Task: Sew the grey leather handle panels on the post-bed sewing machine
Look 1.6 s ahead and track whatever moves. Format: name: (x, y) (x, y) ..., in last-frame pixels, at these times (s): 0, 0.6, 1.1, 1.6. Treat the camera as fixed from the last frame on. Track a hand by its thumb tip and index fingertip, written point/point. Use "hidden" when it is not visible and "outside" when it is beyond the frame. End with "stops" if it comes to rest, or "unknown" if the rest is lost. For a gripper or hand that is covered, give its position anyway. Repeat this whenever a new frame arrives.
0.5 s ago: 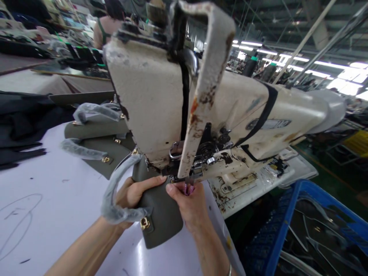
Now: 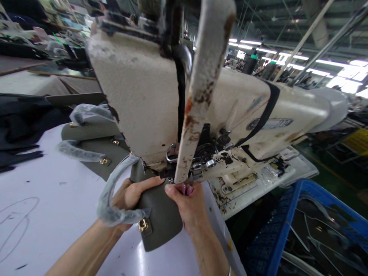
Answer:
pink thread snips: (187, 188) (188, 188) (190, 194) (196, 180)
right hand: (166, 188)/(169, 192) (167, 187)/(174, 190) (170, 195)/(177, 209) (185, 184)/(176, 185)

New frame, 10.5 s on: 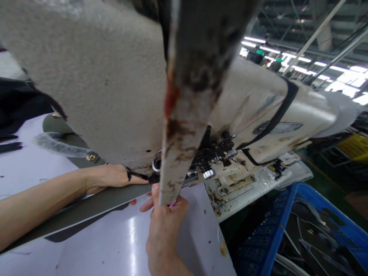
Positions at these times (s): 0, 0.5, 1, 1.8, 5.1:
pink thread snips: (172, 203) (165, 197) (171, 197) (186, 193) hidden
grey leather panel with wrapped handle: (86, 209) (89, 223) (119, 234) (163, 233) (114, 180)
right hand: (160, 181)/(144, 209) (156, 178)/(138, 204) (157, 183)/(152, 203) (161, 189)/(162, 200) unknown

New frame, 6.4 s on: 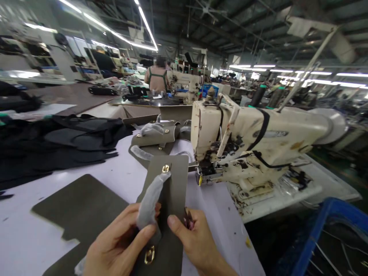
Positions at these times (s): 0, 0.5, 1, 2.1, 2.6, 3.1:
pink thread snips: (188, 220) (203, 192) (213, 187) (209, 186) (209, 183) (208, 183)
grey leather panel with wrapped handle: (160, 211) (174, 195) (176, 167) (178, 166) (176, 161) (175, 159)
left hand: (149, 225)/(152, 213) (176, 205)/(164, 194) (182, 174)/(174, 168) (182, 162)/(178, 161) (183, 163)/(180, 157) (180, 161)/(178, 159)
right hand: (169, 218)/(162, 222) (188, 193)/(190, 203) (197, 183)/(201, 198) (199, 178)/(197, 190) (198, 174)/(191, 185) (198, 174)/(190, 186)

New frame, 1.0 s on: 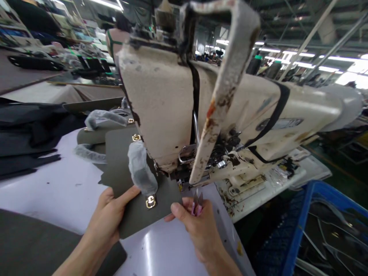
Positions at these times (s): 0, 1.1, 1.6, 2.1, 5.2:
pink thread snips: (197, 204) (191, 199) (192, 195) (190, 196) (197, 199)
grey leather panel with wrapped handle: (141, 178) (144, 175) (140, 169) (139, 166) (114, 218)
left hand: (150, 188)/(141, 177) (150, 170)/(148, 164) (152, 171)/(149, 160) (147, 168)/(146, 163) (156, 215)/(164, 210)
right hand: (172, 203)/(178, 225) (176, 191)/(175, 207) (174, 186)/(165, 202) (174, 186)/(164, 203) (182, 191)/(192, 208)

